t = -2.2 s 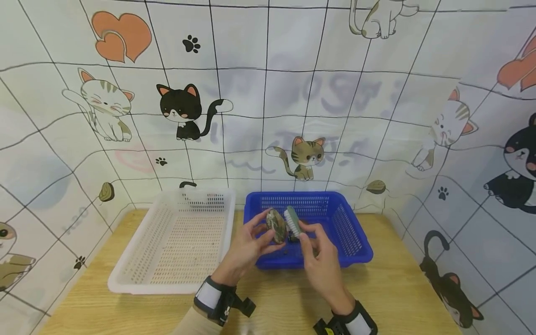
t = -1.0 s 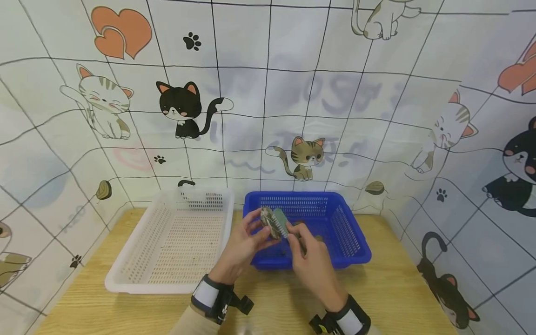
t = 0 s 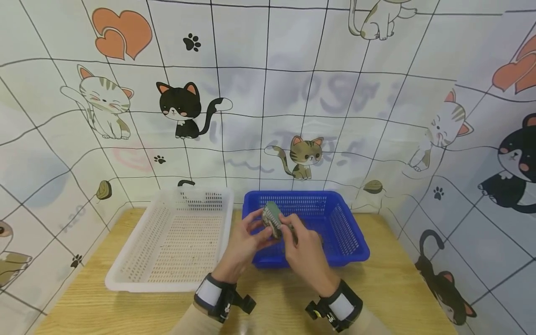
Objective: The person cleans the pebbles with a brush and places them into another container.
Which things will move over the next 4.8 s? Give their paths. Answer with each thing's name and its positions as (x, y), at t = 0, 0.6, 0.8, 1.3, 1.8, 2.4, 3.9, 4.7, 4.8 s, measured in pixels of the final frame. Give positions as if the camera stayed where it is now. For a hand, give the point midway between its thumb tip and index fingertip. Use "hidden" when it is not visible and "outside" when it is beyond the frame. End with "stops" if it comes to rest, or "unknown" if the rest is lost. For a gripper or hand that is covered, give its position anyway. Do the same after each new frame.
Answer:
green scrub brush with white bristles: (276, 217) (273, 221) (273, 214) (272, 217) (278, 220) (278, 214) (275, 209) (275, 206) (278, 210)
large mottled gray-green oval pebble: (270, 224) (266, 222) (268, 222) (265, 221) stops

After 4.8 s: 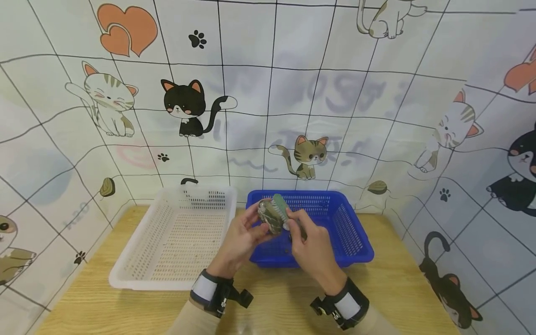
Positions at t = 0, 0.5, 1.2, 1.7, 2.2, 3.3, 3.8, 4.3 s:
green scrub brush with white bristles: (282, 210) (272, 218) (283, 222) (281, 209) (277, 220) (303, 221) (307, 223) (313, 221)
large mottled gray-green oval pebble: (269, 217) (270, 212) (269, 216) (275, 221) (270, 218) (259, 215) (227, 206) (203, 209)
left hand: (273, 212) (274, 214) (272, 212) (276, 216) (274, 215) (258, 211) (230, 200) (209, 206)
right hand: (290, 221) (281, 229) (292, 234) (290, 220) (287, 228) (310, 223) (314, 226) (321, 224)

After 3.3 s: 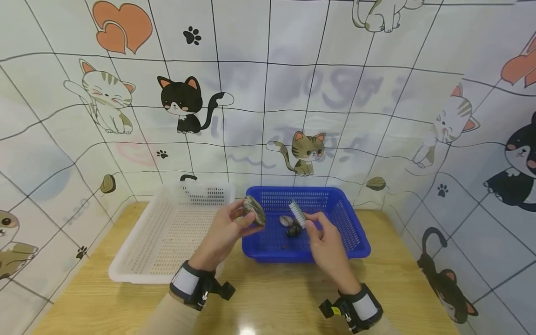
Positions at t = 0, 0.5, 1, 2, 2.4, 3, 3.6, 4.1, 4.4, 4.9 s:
green scrub brush with white bristles: (299, 217) (303, 219) (309, 217) (313, 216) (316, 217) (321, 220) (321, 218) (326, 216) (332, 214) (336, 214)
large mottled gray-green oval pebble: (255, 211) (224, 202) (200, 205) (201, 214) (208, 218) stops
left hand: (255, 207) (227, 197) (206, 202) (207, 214) (213, 215) (212, 211) (236, 189) (281, 206) (303, 226) (301, 237)
right hand: (307, 219) (310, 222) (317, 220) (321, 218) (324, 220) (330, 224) (330, 222) (335, 219) (340, 218) (345, 217)

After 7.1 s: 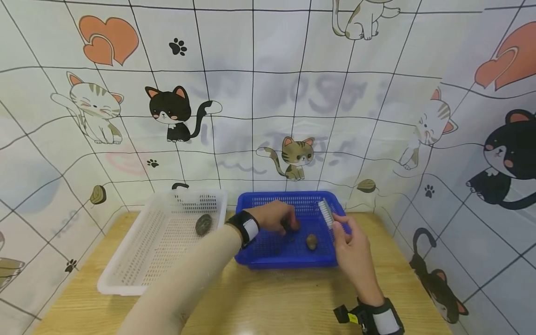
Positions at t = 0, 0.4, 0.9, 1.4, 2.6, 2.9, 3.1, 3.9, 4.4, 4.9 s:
green scrub brush with white bristles: (327, 216) (322, 214) (307, 218) (292, 224) (281, 220) (280, 223) (275, 221) (272, 216) (268, 219) (267, 222)
small dark striped pebble: (286, 226) (288, 211) (282, 216) (276, 217) (272, 224) (267, 221) (268, 226) (267, 225) (265, 225) (262, 223)
left hand: (292, 230) (297, 215) (288, 216) (279, 216) (274, 220) (269, 217) stops
right hand: (338, 219) (333, 219) (316, 225) (301, 232) (289, 231) (288, 232) (283, 230) (281, 225) (277, 229) (276, 233)

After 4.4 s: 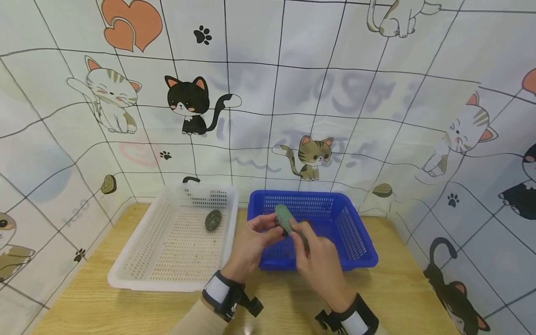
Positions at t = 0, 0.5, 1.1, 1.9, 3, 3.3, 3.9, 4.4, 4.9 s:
green scrub brush with white bristles: (286, 221) (285, 223) (284, 222) (284, 215) (280, 219) (291, 212) (303, 214) (296, 216) (302, 215)
left hand: (283, 222) (283, 220) (283, 220) (281, 220) (279, 218) (280, 216) (276, 211) (280, 214) (282, 214)
right hand: (295, 231) (294, 235) (294, 235) (292, 227) (290, 230) (301, 221) (311, 224) (305, 227) (310, 226)

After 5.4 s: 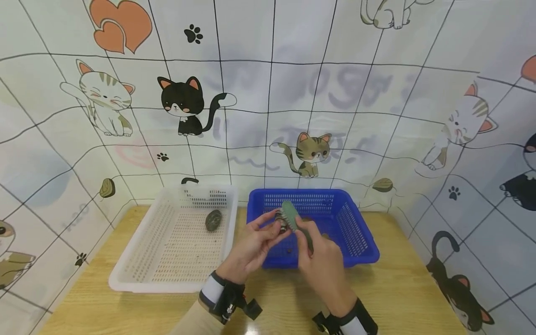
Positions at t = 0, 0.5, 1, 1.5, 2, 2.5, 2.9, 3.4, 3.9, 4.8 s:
green scrub brush with white bristles: (291, 217) (288, 215) (284, 213) (281, 216) (281, 215) (281, 216) (280, 219) (278, 217) (282, 217) (278, 214)
small dark striped pebble: (282, 222) (280, 221) (281, 224) (279, 225) (278, 223) (278, 222) (273, 214) (271, 213) (273, 212) (277, 221)
right hand: (300, 228) (297, 225) (293, 224) (290, 227) stops

